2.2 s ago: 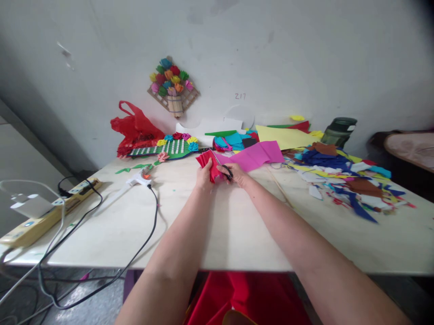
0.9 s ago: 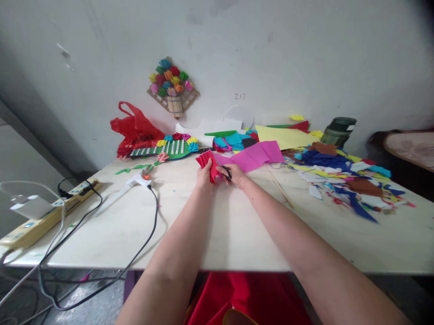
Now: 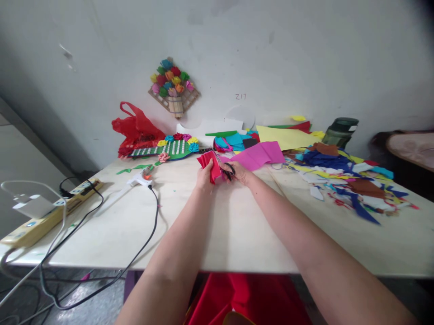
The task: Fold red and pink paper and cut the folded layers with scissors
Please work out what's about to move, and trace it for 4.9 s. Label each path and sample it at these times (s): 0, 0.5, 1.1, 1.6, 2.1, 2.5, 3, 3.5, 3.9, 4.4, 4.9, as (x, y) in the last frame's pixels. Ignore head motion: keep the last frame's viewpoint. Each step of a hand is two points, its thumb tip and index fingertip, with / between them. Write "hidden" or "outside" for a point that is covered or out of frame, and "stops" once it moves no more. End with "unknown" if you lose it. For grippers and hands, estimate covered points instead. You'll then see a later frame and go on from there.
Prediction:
red paper square: (211, 165) (211, 165) (211, 166) (211, 166) (211, 166) (211, 166) (211, 166) (212, 166) (210, 166) (212, 168) (217, 175)
black-handled scissors: (225, 169) (225, 169) (225, 170) (226, 169) (224, 168) (224, 167) (224, 168) (224, 167) (227, 164) (243, 174) (241, 179)
left hand: (213, 159)/(215, 162) (214, 160)/(215, 160) (213, 160)/(215, 162) (213, 159)/(214, 162) (214, 159)/(215, 161) (214, 160)/(215, 160) (214, 160)/(215, 161) (213, 160)/(215, 162) (212, 159)/(213, 161) (216, 161)/(214, 163) (224, 169)/(221, 170)
right hand: (217, 164)/(222, 173) (217, 165)/(221, 173) (217, 165)/(223, 173) (216, 167)/(221, 173) (216, 162)/(220, 171) (216, 162)/(221, 171) (215, 163)/(221, 171) (217, 161)/(222, 172) (222, 157)/(223, 165) (240, 174)/(247, 172) (242, 178)/(246, 174)

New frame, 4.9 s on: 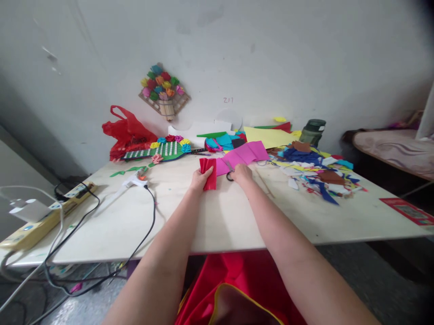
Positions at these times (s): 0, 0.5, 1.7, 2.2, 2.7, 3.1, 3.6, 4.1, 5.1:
red paper square: (209, 173) (208, 174) (211, 171) (213, 173) (214, 171) (214, 170) (213, 169) (216, 170) (221, 168)
left hand: (215, 167)/(212, 168) (214, 167)/(212, 169) (204, 166)/(204, 169) (207, 167)/(207, 169) (205, 166)/(205, 172) (208, 170)/(203, 175) (207, 169)/(200, 175) (209, 169)/(201, 174) (207, 172)/(203, 171)
right hand: (232, 175)/(235, 171) (219, 172)/(217, 176) (224, 170)/(223, 174) unknown

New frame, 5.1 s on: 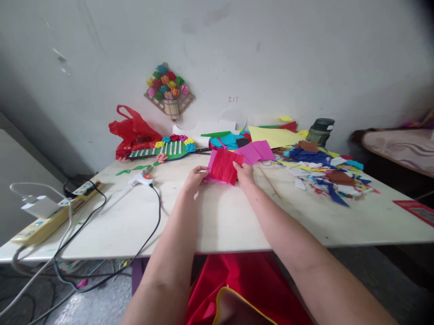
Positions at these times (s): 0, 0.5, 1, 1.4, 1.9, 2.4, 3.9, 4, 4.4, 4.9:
red paper square: (226, 167) (226, 165) (226, 166) (228, 165) (237, 161) (243, 158) (259, 159) (256, 164) (260, 169) (260, 169)
long pink paper strip: (249, 153) (249, 153) (249, 153) (249, 153) (249, 153) (249, 153) (249, 153) (249, 153) (242, 158) (240, 158)
pink paper square: (214, 163) (212, 163) (213, 159) (196, 157) (185, 163) (173, 170) stops
left hand: (211, 171)/(208, 170) (209, 168)/(206, 156) (212, 170)/(212, 165) (196, 166)/(190, 160) unknown
right hand: (233, 161)/(233, 166) (234, 161)/(234, 166) (234, 162)/(233, 166) (237, 161)/(236, 164) (247, 158)/(246, 159) (253, 158)/(252, 157) (263, 161)/(268, 154) (264, 163)/(276, 154) (235, 167)/(236, 165) (232, 176)/(233, 171)

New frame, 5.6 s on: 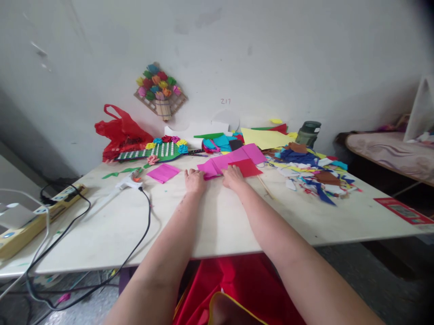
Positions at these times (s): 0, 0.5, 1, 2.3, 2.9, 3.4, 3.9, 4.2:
red paper square: (247, 168) (247, 168) (247, 168) (249, 165) (258, 170) stops
long pink paper strip: (232, 159) (231, 159) (226, 162) (229, 167) stops

